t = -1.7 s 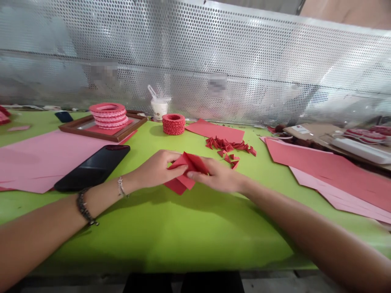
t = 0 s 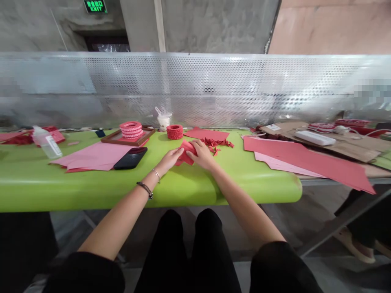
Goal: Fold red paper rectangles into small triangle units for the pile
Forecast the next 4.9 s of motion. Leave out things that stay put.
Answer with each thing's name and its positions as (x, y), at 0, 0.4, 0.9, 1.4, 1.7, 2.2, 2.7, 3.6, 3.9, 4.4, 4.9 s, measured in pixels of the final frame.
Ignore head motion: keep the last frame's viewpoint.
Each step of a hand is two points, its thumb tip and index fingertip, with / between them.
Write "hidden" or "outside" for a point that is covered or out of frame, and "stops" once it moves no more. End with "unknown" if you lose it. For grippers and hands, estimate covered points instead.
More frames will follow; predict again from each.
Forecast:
red paper rectangle: (188, 151) (186, 152) (184, 157) (184, 157) (186, 159) (185, 161) (186, 157) stops
left hand: (186, 147)/(188, 148) (185, 147)/(188, 147) (182, 148)/(182, 145) (182, 149)/(183, 149) (184, 151)/(185, 154) (184, 153)/(185, 155) (174, 147)/(177, 148) (184, 153)/(184, 160) (180, 153)/(181, 157) (184, 151)/(184, 154) (182, 150)/(183, 153)
right hand: (186, 150)/(187, 142) (184, 153)/(182, 144) (185, 152)/(184, 157) (188, 149)/(190, 156) (188, 150)/(190, 158) (187, 154)/(187, 160) (190, 153)/(189, 159) (188, 152)/(185, 154) (188, 152)/(185, 157) (190, 151)/(186, 155) (191, 149)/(189, 149)

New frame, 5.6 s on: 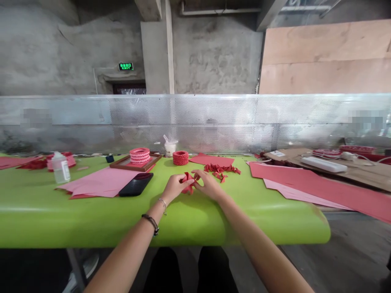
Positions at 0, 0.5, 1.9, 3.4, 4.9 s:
red paper rectangle: (189, 181) (190, 181) (191, 188) (202, 171) (193, 179)
red paper rectangle: hidden hidden hidden (177, 173) (185, 189)
left hand: (194, 180)/(185, 186) (187, 174)/(189, 173) (189, 174)/(187, 179) (178, 171)/(175, 170) (189, 176)/(191, 177)
right hand: (193, 183)/(190, 177) (195, 177)/(194, 181) (193, 177)/(199, 185) (207, 167)/(211, 176) (196, 181)/(192, 182)

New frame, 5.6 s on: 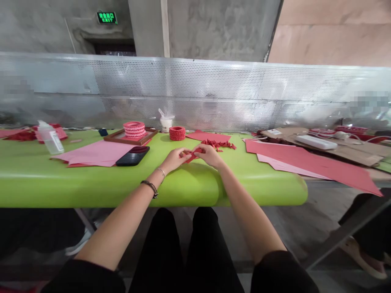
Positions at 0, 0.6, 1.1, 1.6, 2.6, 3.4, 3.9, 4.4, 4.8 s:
red paper rectangle: (192, 155) (192, 152) (193, 153) (193, 155) (193, 157) (191, 151) (190, 149) (185, 146) (188, 149)
left hand: (191, 155)/(192, 154) (191, 152)/(191, 161) (193, 155)/(192, 156) (191, 156)/(192, 159) (193, 156)/(191, 163) (190, 152)/(187, 158) (188, 149)/(187, 154) (184, 147)/(185, 148) (186, 148)/(187, 151)
right hand: (194, 153)/(193, 154) (195, 150)/(193, 150) (196, 148)/(194, 150) (194, 148)/(194, 151) (191, 148)/(195, 159) (188, 153)/(193, 164) (187, 157)/(192, 165) (191, 152)/(190, 156) (191, 151)/(187, 152)

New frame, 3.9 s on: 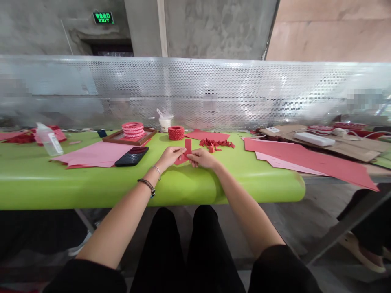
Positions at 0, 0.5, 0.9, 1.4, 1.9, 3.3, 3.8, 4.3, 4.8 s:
right hand: (186, 156)/(191, 164) (189, 151)/(189, 155) (190, 150)/(186, 151) (189, 151)/(191, 155) (189, 150)/(193, 152) (191, 147)/(188, 152) (191, 145)/(187, 152) (190, 145)/(190, 154) (191, 148)/(195, 156)

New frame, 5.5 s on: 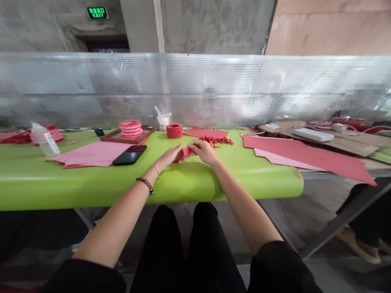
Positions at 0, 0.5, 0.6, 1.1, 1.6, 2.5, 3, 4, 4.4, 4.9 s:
red paper rectangle: (186, 151) (185, 152) (185, 151) (186, 149) (182, 147) (181, 148) (184, 147) stops
left hand: (185, 143)/(184, 158) (188, 147)/(185, 156) (188, 146)/(185, 155) (188, 147)/(187, 152) (183, 144)/(185, 148) (188, 152)/(187, 151) (189, 150)/(184, 152) (185, 146)/(180, 150) (185, 147)/(181, 150) (187, 149)/(182, 152)
right hand: (189, 146)/(188, 150) (187, 146)/(185, 146) (185, 148)/(184, 143) (187, 150)/(184, 141) (188, 148)/(185, 148) (187, 147)/(189, 148) (188, 146)/(189, 149) (189, 146)/(192, 148) (189, 147)/(193, 149) (187, 151)/(185, 153)

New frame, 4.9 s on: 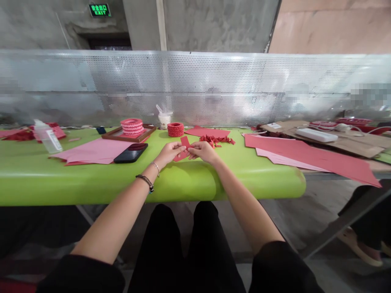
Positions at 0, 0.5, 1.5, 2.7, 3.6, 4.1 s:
red paper rectangle: (185, 144) (186, 146) (189, 147) (185, 151) (185, 153) (183, 153)
right hand: (188, 149)/(186, 152) (187, 152)/(190, 155) (191, 145)/(190, 143) (188, 149)/(186, 147) (188, 151)/(186, 153) (186, 151)/(189, 157)

